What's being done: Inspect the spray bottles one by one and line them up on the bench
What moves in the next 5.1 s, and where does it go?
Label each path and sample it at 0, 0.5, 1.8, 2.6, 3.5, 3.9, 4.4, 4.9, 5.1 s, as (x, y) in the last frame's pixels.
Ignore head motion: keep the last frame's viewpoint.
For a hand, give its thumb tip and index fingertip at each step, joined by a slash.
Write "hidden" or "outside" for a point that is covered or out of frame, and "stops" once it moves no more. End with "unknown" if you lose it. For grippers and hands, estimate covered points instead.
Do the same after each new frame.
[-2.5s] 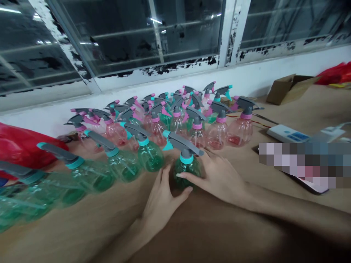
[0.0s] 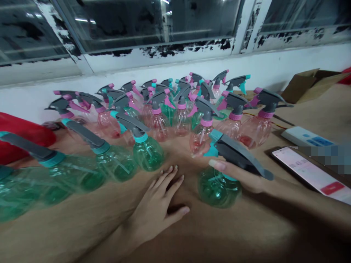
right hand: (209, 164)/(200, 159) (207, 162)/(195, 145) (206, 165)/(221, 176) (209, 165)/(210, 169) (208, 164)/(194, 145) (208, 166)/(196, 147) (208, 165)/(202, 160) (209, 164)/(197, 148) (208, 163)/(200, 154)

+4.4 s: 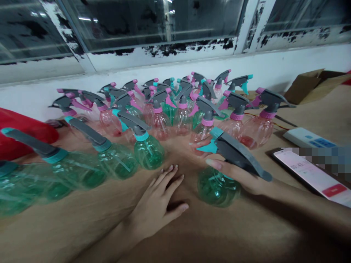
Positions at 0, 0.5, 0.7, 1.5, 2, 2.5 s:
right hand: (208, 164)/(202, 159) (209, 164)/(197, 147) (208, 162)/(200, 153) unknown

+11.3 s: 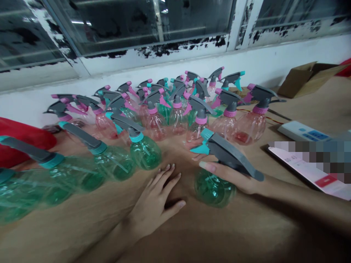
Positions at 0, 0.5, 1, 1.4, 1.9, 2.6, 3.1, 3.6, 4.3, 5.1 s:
green spray bottle with grey and teal trigger head: (217, 174) (217, 174) (216, 174) (218, 179) (219, 180) (175, 145) (169, 139) (172, 136) stops
pink spray bottle with grey and pink trigger head: (199, 128) (199, 128) (199, 128) (199, 128) (199, 128) (199, 128) (199, 128) (201, 128) (234, 181) (247, 182)
right hand: (202, 168)/(191, 145) (202, 168)/(193, 147) (201, 167)/(193, 150) (200, 163)/(195, 160) (215, 198)/(211, 148) (171, 149)/(178, 133) (172, 142)/(177, 127) (200, 125)/(206, 124) (222, 181)/(227, 165) (224, 162)/(221, 155)

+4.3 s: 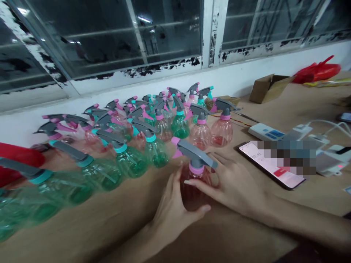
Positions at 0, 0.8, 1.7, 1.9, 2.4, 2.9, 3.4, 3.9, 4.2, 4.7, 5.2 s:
pink spray bottle with grey and pink trigger head: (196, 179) (202, 177) (191, 161) stops
left hand: (201, 203)/(183, 166) (213, 209)/(197, 169) (187, 209)/(183, 181) (187, 208)/(183, 181) unknown
right hand: (190, 180)/(198, 167) (186, 164)/(185, 159) (183, 149)/(187, 153) (184, 150)/(189, 153) (184, 150)/(188, 152) (181, 151)/(181, 149) (181, 153)/(179, 149) (183, 151)/(184, 151) stops

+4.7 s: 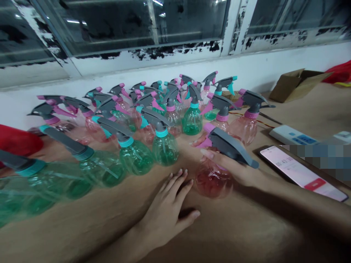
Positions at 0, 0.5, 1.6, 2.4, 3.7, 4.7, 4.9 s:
pink spray bottle with grey and pink trigger head: (216, 166) (216, 166) (218, 165) (221, 169) (220, 167) (223, 170) (220, 167)
right hand: (204, 153)/(209, 155) (202, 152)/(207, 153) (203, 153)/(200, 148) (207, 152)/(206, 159) (206, 159)/(199, 150) (208, 151)/(207, 159) (206, 150)/(205, 153)

